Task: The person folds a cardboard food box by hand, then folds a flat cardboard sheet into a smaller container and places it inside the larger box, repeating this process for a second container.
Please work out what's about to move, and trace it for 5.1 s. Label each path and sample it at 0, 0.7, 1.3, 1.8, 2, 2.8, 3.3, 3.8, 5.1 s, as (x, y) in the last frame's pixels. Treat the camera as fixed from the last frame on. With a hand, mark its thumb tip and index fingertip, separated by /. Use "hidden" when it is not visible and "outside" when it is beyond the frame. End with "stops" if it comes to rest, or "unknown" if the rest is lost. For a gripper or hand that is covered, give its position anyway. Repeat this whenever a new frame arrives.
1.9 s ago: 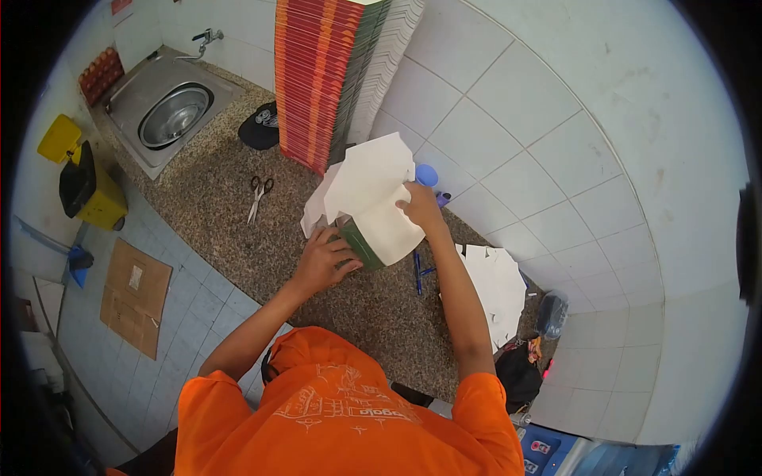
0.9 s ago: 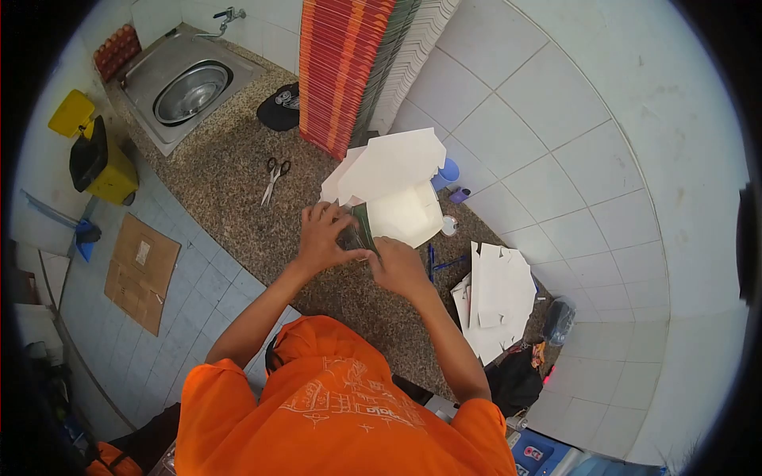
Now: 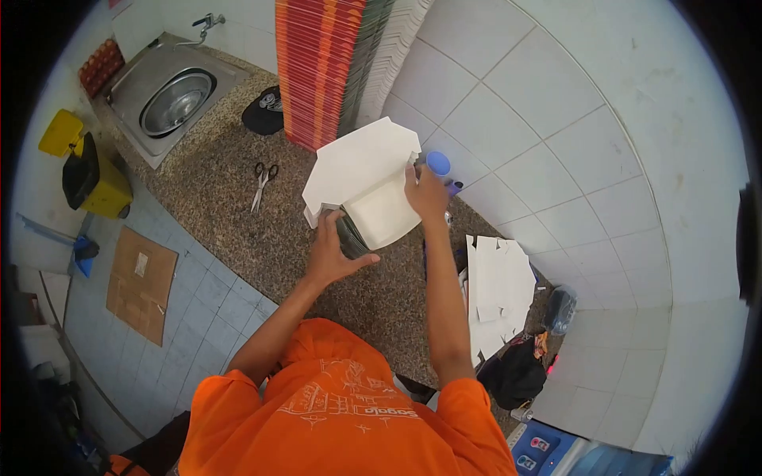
red and green cardboard food box with white interior: (500, 277) (500, 277) (494, 275) (454, 306) (480, 318) (487, 292) (501, 287) (442, 359) (429, 347)
left hand: (376, 259)/(342, 212) (359, 230)/(342, 186) (357, 220)/(337, 185) (427, 311)/(430, 300) (438, 315)/(438, 300) (485, 312)/(489, 310) (486, 321)/(492, 325) (441, 335)/(446, 333) (415, 351)/(411, 352)
right hand: (410, 164)/(415, 171) (413, 177)/(410, 179) (492, 289)/(496, 284) (439, 359)/(447, 346) (462, 372)/(471, 362) (487, 352)/(500, 336) (481, 336)/(488, 326) (463, 343)/(463, 336) (439, 341)/(445, 323)

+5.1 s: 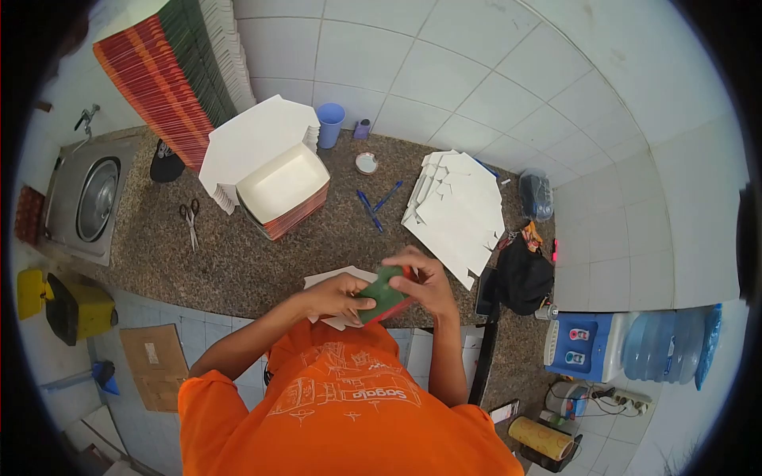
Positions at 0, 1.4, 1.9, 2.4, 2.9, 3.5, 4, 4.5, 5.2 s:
red and green cardboard food box with white interior: (371, 296) (360, 243) (356, 239) (357, 287) (321, 263) (352, 276) (400, 301) (388, 270) (287, 192)
left hand: (376, 304)/(377, 306) (356, 222)/(364, 220) (375, 245)/(386, 253) (366, 274)/(374, 269) (337, 271)/(355, 251) (350, 297)/(373, 284) (354, 299)/(380, 285) (362, 296)/(381, 255) (286, 245)/(263, 194)
right hand: (391, 284)/(387, 263) (377, 271)/(384, 247) (383, 263)/(394, 251) (380, 284)/(396, 269) (387, 287)/(388, 234) (372, 277)/(377, 221) (415, 255)/(379, 220) (421, 230)/(420, 222) (304, 179)/(303, 168)

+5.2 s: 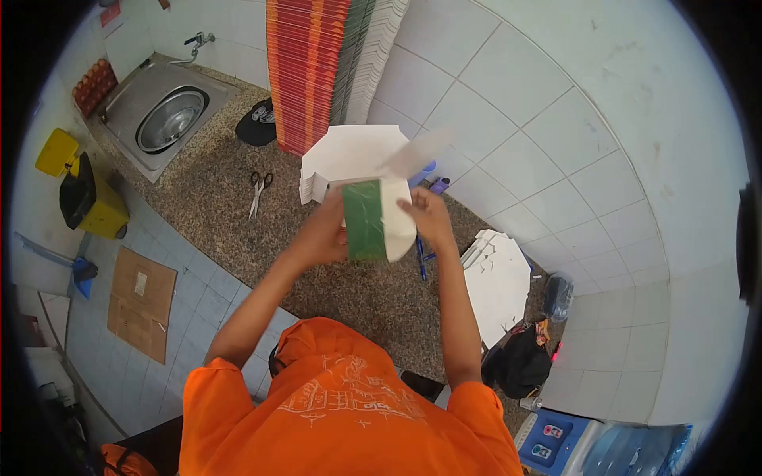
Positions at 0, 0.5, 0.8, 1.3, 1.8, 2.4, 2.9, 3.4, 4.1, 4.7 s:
red and green cardboard food box with white interior: (383, 211) (368, 177) (368, 180) (367, 183) (362, 182) (366, 182) (363, 185) (371, 182) (380, 171) (380, 171)
red and green cardboard food box with white interior: hidden hidden hidden hidden hidden hidden (495, 285) (495, 285) (556, 274) (487, 283)
left hand: (365, 254)/(368, 202) (343, 236)/(338, 225) (348, 234)/(339, 228) (340, 232)/(330, 212) (340, 235)/(326, 197) (352, 211)/(331, 182) (358, 222)/(336, 184) (358, 218)/(341, 182) (389, 238)/(391, 221) (426, 282)/(409, 249)
right hand: (399, 207)/(400, 197) (402, 184)/(410, 176) (403, 182)/(411, 177) (349, 235)/(357, 228) (330, 206)/(337, 202) (398, 164)/(399, 170) (400, 164)/(398, 168) (448, 301)/(473, 276) (534, 312)/(541, 305) (487, 333)/(485, 329)

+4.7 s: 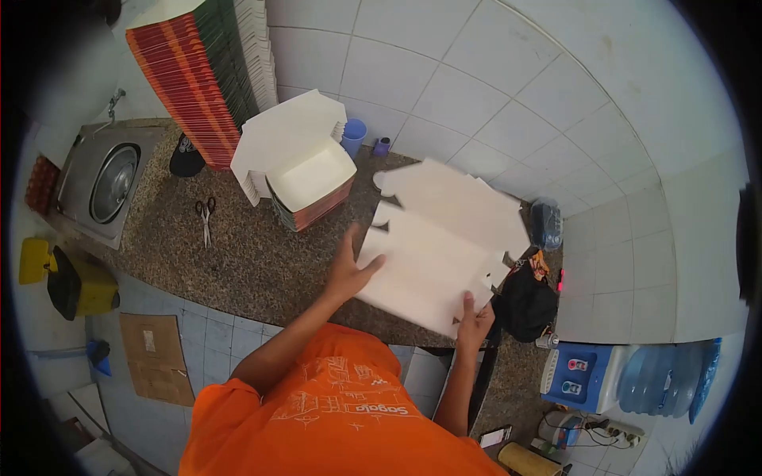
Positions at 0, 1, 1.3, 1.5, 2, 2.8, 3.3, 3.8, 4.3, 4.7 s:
red and green cardboard food box with white interior: (441, 244) (494, 227) (497, 239) (494, 237) (505, 242) (490, 320) (515, 295) (486, 330) (475, 325) (481, 272)
red and green cardboard food box with white interior: hidden (417, 233) (415, 271) (426, 264) (451, 247) (485, 223) stops
left hand: (381, 258)/(355, 228) (463, 244)/(472, 242) (480, 266)/(487, 270) (471, 259)/(476, 261) (472, 256)/(480, 262) (450, 303)/(459, 285) (409, 279)/(425, 255) (431, 330)/(431, 329) (434, 305)/(432, 312) (431, 263)/(434, 259)
right hand: (464, 294)/(462, 289) (473, 292)/(479, 274) (490, 283)/(496, 266) (489, 286)/(494, 267) (477, 282)/(485, 263) (466, 307)/(467, 296) (504, 294)/(498, 280) (465, 311)/(463, 290) (453, 301)/(449, 294) (432, 312)/(445, 303)

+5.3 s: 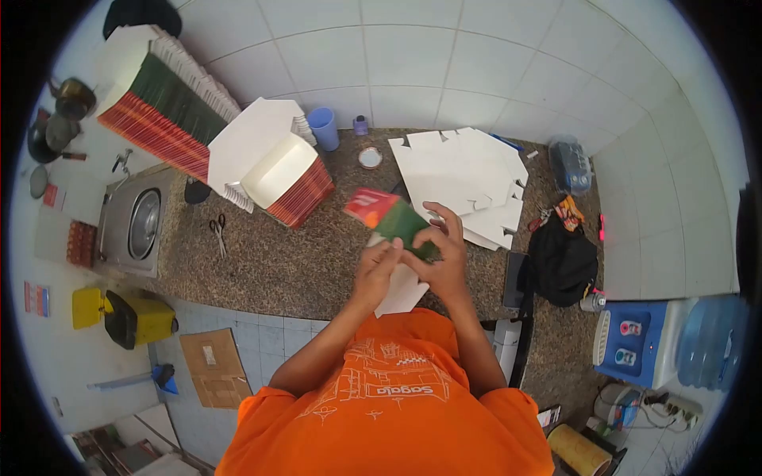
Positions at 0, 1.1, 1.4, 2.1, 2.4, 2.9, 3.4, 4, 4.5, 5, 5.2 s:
red and green cardboard food box with white interior: (393, 236) (411, 230) (411, 206) (274, 189) (271, 183) (269, 184) (275, 182) (280, 183) (284, 195) stops
red and green cardboard food box with white interior: (456, 173) (456, 173) (456, 173) (456, 173) (456, 173) (456, 173) (456, 173) (456, 173) (456, 173) (456, 173) (444, 163)
left hand: (391, 240)/(408, 253) (403, 262)/(406, 227) (392, 268)/(353, 193) (301, 249)/(290, 240) (300, 248)/(289, 247) (300, 247)/(291, 247) (300, 248)/(272, 231) (310, 250)/(267, 232) (314, 248)/(312, 232) (315, 248)/(315, 233) (323, 250)/(313, 234)
right hand: (403, 249)/(422, 239) (446, 215)/(439, 206) (411, 239)/(405, 231) (300, 166)/(301, 156) (318, 166)/(317, 157) (285, 217)/(284, 197) (268, 231)/(274, 220) (265, 227)/(276, 217) (304, 160)/(312, 157) (407, 196)/(423, 172) (456, 187)/(458, 178)

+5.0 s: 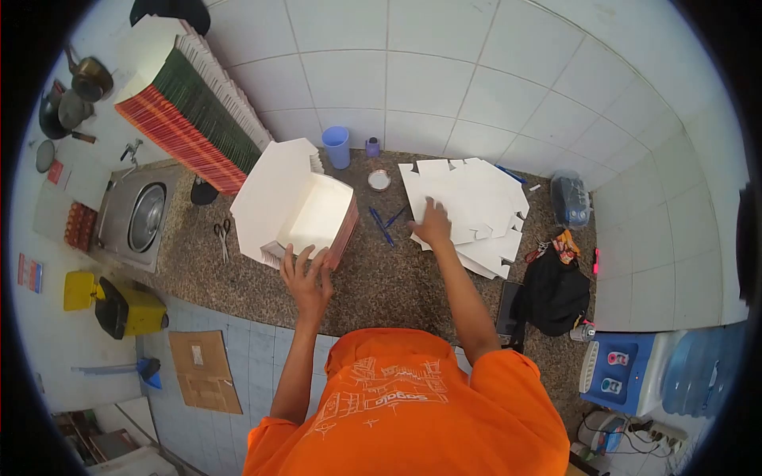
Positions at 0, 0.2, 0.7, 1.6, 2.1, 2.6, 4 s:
red and green cardboard food box with white interior: (464, 201) (453, 194) (442, 256) (486, 237) (482, 203) (462, 303) (450, 301)
left hand: (322, 265)/(324, 251) (332, 269)/(323, 253) (400, 265)/(405, 253) (460, 237)/(466, 233) (460, 247)/(469, 251) (432, 286)/(438, 275) (420, 293)/(421, 308)
right hand: (412, 221)/(430, 199) (460, 216)/(463, 208) (474, 300)/(482, 286) (472, 269)/(485, 250) (464, 266)/(475, 247) (449, 298)/(452, 285) (441, 291)/(443, 278)

